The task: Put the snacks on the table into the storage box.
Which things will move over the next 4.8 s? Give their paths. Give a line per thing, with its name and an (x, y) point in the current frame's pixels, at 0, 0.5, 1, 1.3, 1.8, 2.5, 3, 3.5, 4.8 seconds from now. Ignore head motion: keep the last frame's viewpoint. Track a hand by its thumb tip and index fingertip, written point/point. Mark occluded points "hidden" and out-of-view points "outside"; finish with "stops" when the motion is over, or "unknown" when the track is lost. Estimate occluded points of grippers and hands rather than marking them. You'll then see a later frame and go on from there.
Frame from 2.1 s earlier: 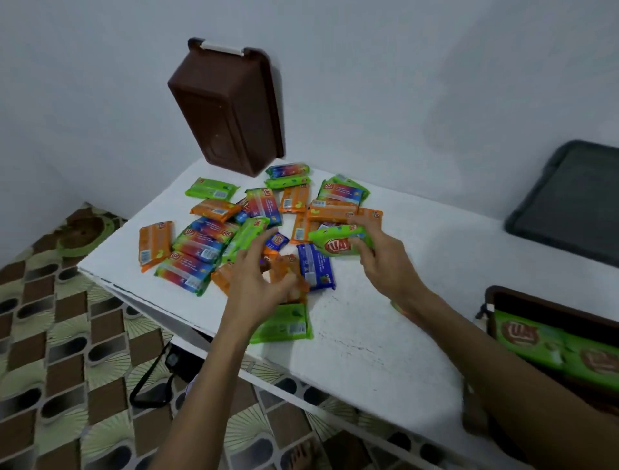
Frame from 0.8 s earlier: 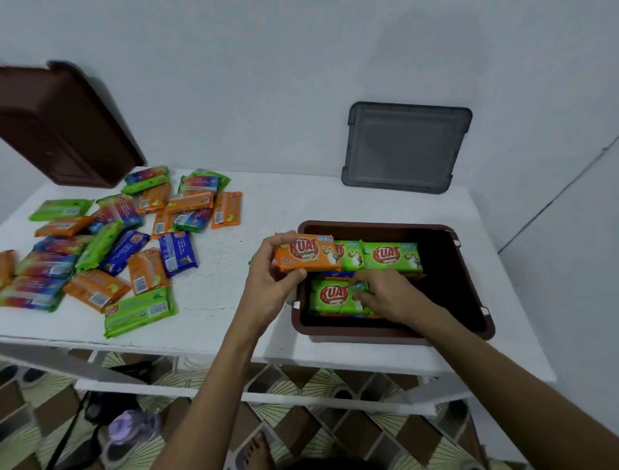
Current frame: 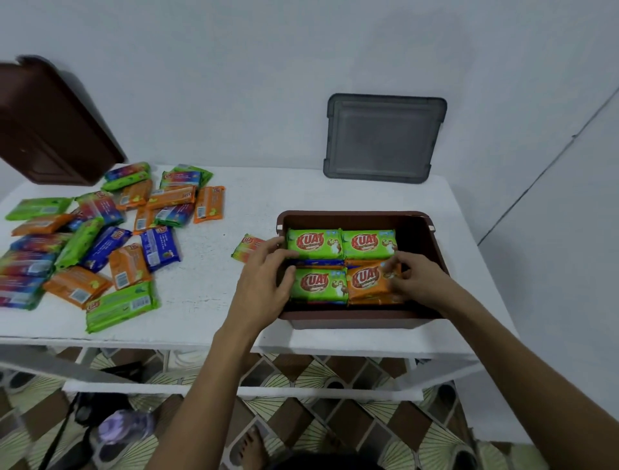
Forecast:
orange snack pack: (209, 204) (209, 204) (209, 204) (207, 199) (210, 196) (331, 250) (318, 278) (317, 284) (317, 284)
blue snack pack: (160, 247) (160, 247) (160, 247) (164, 240) (167, 220) (261, 225) (278, 235) (373, 257) (371, 284)
left hand: (291, 266)/(295, 254) (248, 265)/(252, 253) (158, 248)/(147, 240) (174, 235)/(146, 231) (187, 234)/(160, 201) (249, 235)/(240, 213) (271, 244)/(258, 220) (318, 261)/(316, 235) (136, 253)/(130, 251)
right hand: (391, 280)/(386, 274) (313, 229)/(319, 228) (199, 212)/(198, 199) (193, 219)/(192, 205) (222, 193)/(211, 182) (354, 256)/(336, 244) (340, 273)/(335, 260) (395, 258)/(387, 247) (185, 200)/(183, 184)

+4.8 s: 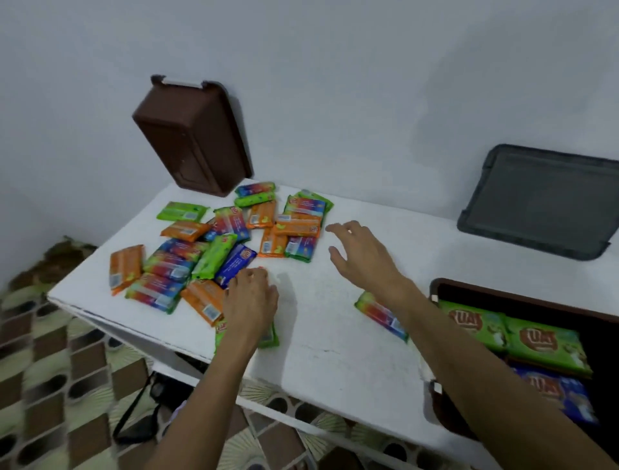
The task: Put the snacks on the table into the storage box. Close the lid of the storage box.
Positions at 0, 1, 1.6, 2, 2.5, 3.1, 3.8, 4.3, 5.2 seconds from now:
orange snack pack: (297, 225) (332, 226) (484, 319) (468, 358) (462, 362) stops
orange snack pack: hidden (277, 254) (398, 277) (433, 298) (481, 313) (553, 382) (538, 386) stops
gray box lid: (544, 202) (544, 202) (544, 202) (544, 202) (544, 202) (544, 202) (544, 202) (538, 203) (521, 275)
left hand: (270, 284)/(263, 278) (296, 270)/(278, 232) (398, 302)/(385, 271) (439, 324)/(426, 292) (480, 333)/(480, 298) (491, 356)/(492, 335) (511, 292)/(515, 276) (500, 185)/(476, 178) (468, 234)/(478, 236)
right hand: (333, 244)/(331, 224) (323, 247)/(321, 195) (521, 334)/(515, 314) (529, 394)/(503, 360) (557, 356)/(556, 319) (617, 408)/(603, 388) (617, 310)/(610, 291) outside outside

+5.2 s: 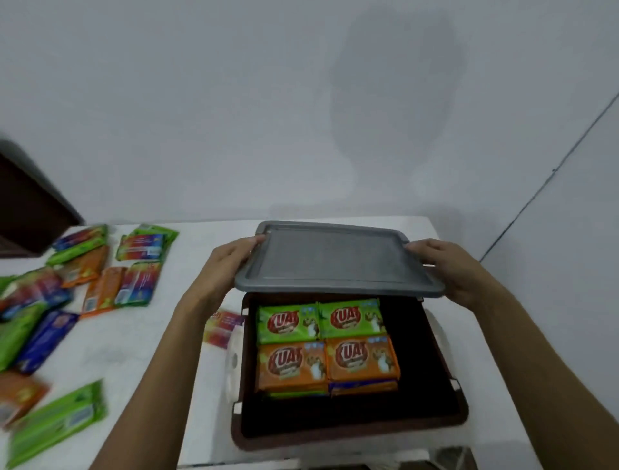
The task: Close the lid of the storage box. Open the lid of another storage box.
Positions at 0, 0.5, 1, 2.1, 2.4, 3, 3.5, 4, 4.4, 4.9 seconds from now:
gray box lid: (337, 258) (336, 326) (336, 334) (336, 321) (356, 290) (364, 220) (361, 214) (389, 194) stops
brown storage box: (346, 368) (346, 368) (346, 368) (345, 399) (364, 354) (370, 265) (367, 258) (385, 236) stops
brown storage box: (29, 205) (29, 205) (29, 205) (29, 205) (29, 205) (29, 205) (29, 205) (29, 205) (29, 205) outside
left hand: (255, 240)/(269, 239) (249, 336)/(242, 312) (254, 360)/(231, 329) (270, 344)/(255, 317) (305, 293)/(288, 272) (331, 200)/(321, 193) (330, 201)/(321, 187) (222, 217)/(207, 216) outside outside
right hand: (407, 248)/(404, 255) (423, 320)/(416, 309) (430, 335)/(430, 307) (427, 328)/(433, 299) (449, 284)/(447, 270) (439, 198)/(438, 193) (437, 199)/(437, 193) (321, 201)/(331, 199) (122, 176)/(141, 162) outside

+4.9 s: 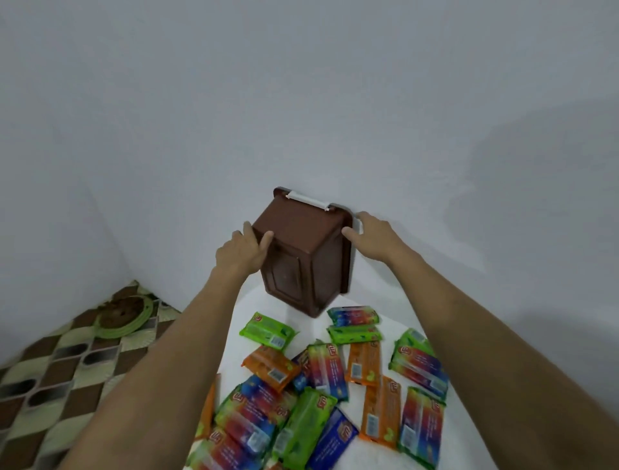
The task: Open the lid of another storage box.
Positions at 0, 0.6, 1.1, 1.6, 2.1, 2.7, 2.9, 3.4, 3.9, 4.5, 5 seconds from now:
brown storage box: (305, 252) (305, 251) (363, 301) outside outside outside outside outside outside outside outside
gray box lid: hidden hidden (391, 263) outside outside outside outside outside outside outside outside
left hand: (271, 231)/(248, 226) (275, 231)/(257, 231) (376, 245)/(294, 233) outside/(444, 402) outside outside outside outside outside outside outside
right hand: (345, 228)/(355, 218) (335, 222)/(348, 209) (440, 314)/(444, 284) outside outside outside unknown

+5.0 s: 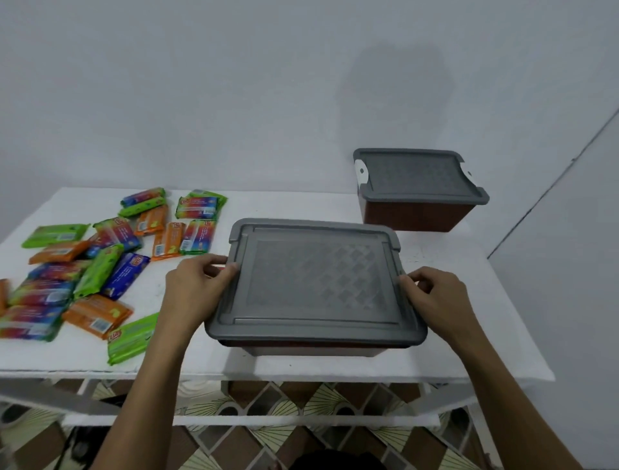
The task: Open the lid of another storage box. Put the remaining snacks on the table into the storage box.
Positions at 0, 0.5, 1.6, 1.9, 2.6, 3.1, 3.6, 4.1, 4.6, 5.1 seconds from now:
brown storage box: (312, 349) (312, 349) (312, 349) (311, 300) (344, 312) stops
gray box lid: (315, 282) (336, 195) (368, 214) (375, 213) stops
rainbow snack pack: (196, 207) (196, 207) (196, 207) (196, 207) (196, 207) (196, 207) (191, 204) (247, 186) (304, 280) (296, 294)
orange snack pack: (168, 240) (168, 240) (168, 240) (168, 240) (168, 240) (168, 240) (175, 230) (180, 209) (253, 235) (254, 240)
left hand: (234, 257)/(231, 256) (222, 162)/(237, 164) (300, 211)/(304, 205) (250, 249)/(249, 232) (212, 254)/(210, 240) (166, 235)/(159, 235) (181, 236)/(163, 225) (183, 216)/(170, 191) (242, 252)/(237, 226) (248, 255)/(242, 226)
right hand: (401, 275)/(401, 284) (438, 180)/(426, 174) (427, 229)/(430, 218) (370, 245)/(371, 224) (303, 228)/(306, 209) (201, 209)/(191, 197) (200, 207)/(192, 200) (256, 178)/(248, 177) (319, 281)/(305, 263) (307, 291)/(305, 283)

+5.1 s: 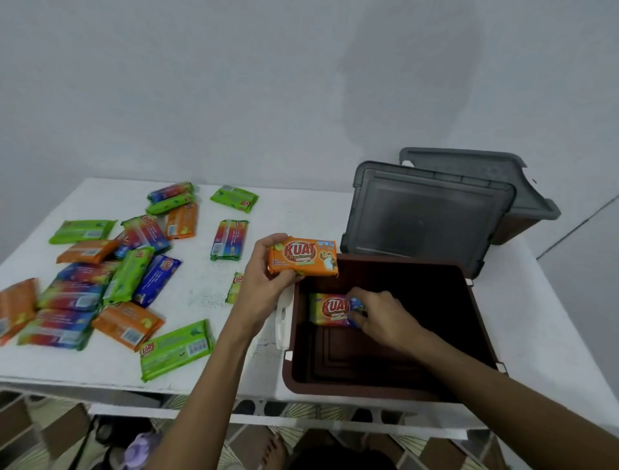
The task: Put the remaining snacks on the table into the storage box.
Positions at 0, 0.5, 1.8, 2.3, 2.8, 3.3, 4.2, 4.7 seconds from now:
orange snack pack: (303, 257) (380, 283) hidden hidden (394, 318) (394, 318) (394, 318) hidden
rainbow snack pack: (229, 239) (229, 239) (221, 234) (259, 235) (318, 236) (334, 298) (339, 306) (339, 306)
green snack pack: (129, 275) (129, 275) (133, 261) (147, 254) (247, 223) (305, 241) (401, 299) (386, 306)
left hand: (294, 273)/(289, 239) (329, 284)/(338, 254) (144, 262)/(125, 252) (163, 258)/(140, 236) (237, 239)/(226, 207) (289, 256)/(280, 225) (334, 277)/(335, 252) (304, 277)/(310, 265)
right hand: (352, 310)/(349, 300) (401, 287)/(393, 275) (214, 260)/(202, 240) (233, 229)/(217, 222) (339, 234)/(324, 225) (349, 303)/(339, 286) (415, 296)/(407, 287) (400, 308)/(396, 286)

